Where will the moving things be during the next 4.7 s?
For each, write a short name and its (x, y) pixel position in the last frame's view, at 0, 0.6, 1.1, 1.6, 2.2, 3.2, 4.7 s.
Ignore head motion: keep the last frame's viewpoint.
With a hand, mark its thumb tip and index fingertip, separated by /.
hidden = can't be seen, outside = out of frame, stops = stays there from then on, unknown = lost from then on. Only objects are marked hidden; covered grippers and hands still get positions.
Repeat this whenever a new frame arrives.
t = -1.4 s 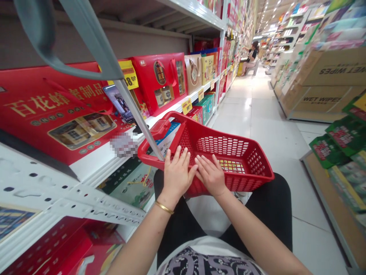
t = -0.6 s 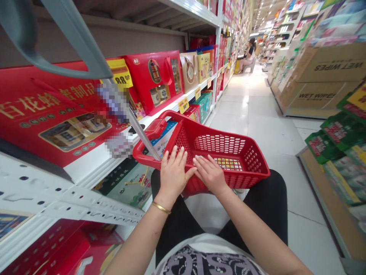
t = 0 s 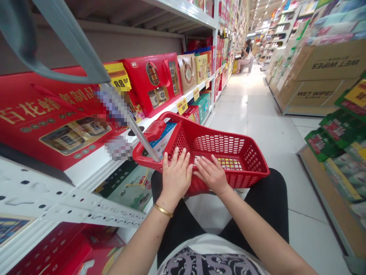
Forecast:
left hand: (191, 165)/(192, 153) (211, 174)/(211, 160) (214, 177)/(212, 160) (215, 177)/(212, 160) (214, 176)/(212, 160) (216, 178)/(211, 160) (213, 180)/(207, 160)
right hand: (197, 171)/(194, 162) (219, 168)/(217, 159) (210, 172)/(212, 163) (226, 167)/(224, 165) (232, 167)/(229, 162) (228, 169)/(226, 161) (211, 170)/(208, 163)

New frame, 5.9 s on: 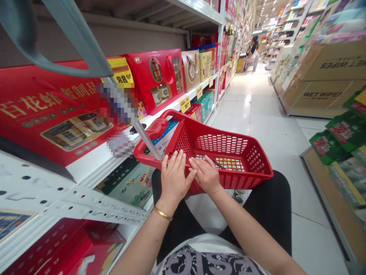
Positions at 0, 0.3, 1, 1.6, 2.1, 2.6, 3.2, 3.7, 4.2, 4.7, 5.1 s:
left hand: (195, 169)/(188, 155) (195, 170)/(187, 154) (197, 172)/(188, 153) (188, 164)/(186, 154) (190, 176)/(188, 163) (187, 174)/(186, 164) (194, 169)/(194, 160) (190, 170)/(191, 165) (191, 164)/(194, 161) (190, 165)/(193, 161) (190, 164)/(191, 159)
right hand: (191, 170)/(187, 161) (215, 170)/(214, 162) (226, 171)/(225, 163) (212, 170)/(210, 164) (216, 175)/(213, 170) (214, 175)/(210, 170) (221, 169)/(218, 163) (214, 171)/(212, 165) (209, 166)/(206, 158) (223, 168)/(224, 160) (216, 170)/(216, 162)

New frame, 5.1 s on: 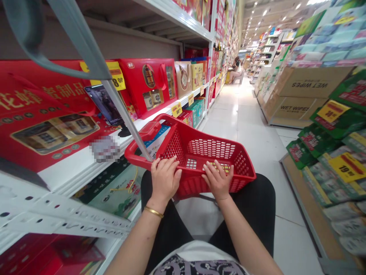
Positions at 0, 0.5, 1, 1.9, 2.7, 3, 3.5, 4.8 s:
left hand: (180, 168)/(181, 163) (191, 159)/(187, 164) (198, 162)/(190, 166) (195, 164)/(192, 157) stops
right hand: (205, 174)/(205, 167) (192, 170)/(190, 162) (205, 169)/(203, 162) (216, 170)/(217, 162) (197, 167)/(196, 158) (221, 169)/(221, 161) (211, 169)/(210, 162) (203, 168)/(201, 162)

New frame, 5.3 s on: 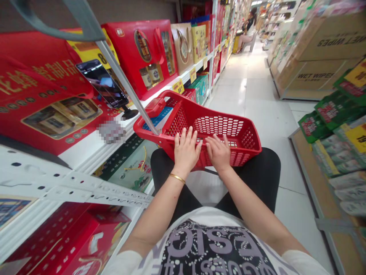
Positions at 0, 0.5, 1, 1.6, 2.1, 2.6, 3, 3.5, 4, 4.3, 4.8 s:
right hand: (209, 145)/(206, 140) (239, 145)/(236, 139) (232, 147)/(229, 141) (231, 147)/(228, 140) (207, 145)/(205, 138) (205, 146)/(202, 140) (225, 145)/(223, 140) (220, 145)/(217, 141) (202, 145)/(199, 141) (234, 144)/(234, 135) (230, 145)/(232, 134)

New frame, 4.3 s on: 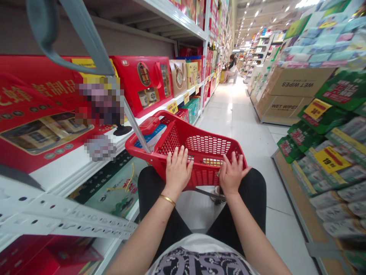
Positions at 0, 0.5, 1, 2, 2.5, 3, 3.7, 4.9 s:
left hand: (192, 162)/(188, 149) (192, 162)/(188, 149) (193, 162)/(188, 149) (192, 162)/(188, 149) (192, 162)/(188, 149) (192, 162)/(189, 149) (194, 162)/(193, 157) (195, 154)/(195, 157)
right hand: (223, 164)/(223, 155) (220, 164)/(221, 154) (206, 164)/(204, 157) (196, 166)/(194, 158) (198, 172)/(200, 165) (203, 163)/(200, 154) (232, 166)/(230, 157) (217, 181)/(213, 172)

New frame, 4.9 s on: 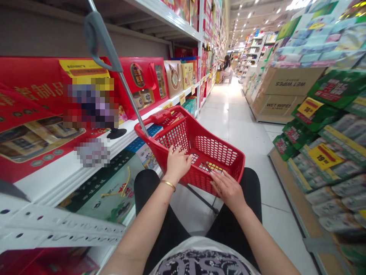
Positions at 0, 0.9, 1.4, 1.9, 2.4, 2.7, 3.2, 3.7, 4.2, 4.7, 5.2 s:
left hand: (193, 156)/(192, 159) (191, 151)/(191, 152) (182, 156)/(185, 144) (188, 173)/(189, 160) (173, 175)/(174, 161) (171, 174)/(171, 162) (171, 174)/(170, 162) (169, 173)/(170, 161) (168, 173)/(169, 162) (168, 173)/(170, 161) (165, 179)/(167, 164)
right hand: (215, 183)/(211, 174) (211, 177)/(209, 169) (185, 186)/(183, 168) (203, 182)/(196, 171) (184, 180)/(180, 166) (181, 181)/(174, 169) (179, 185)/(172, 172) (176, 187)/(171, 177) (174, 189)/(170, 174) (180, 185)/(180, 175) (171, 187)/(170, 174)

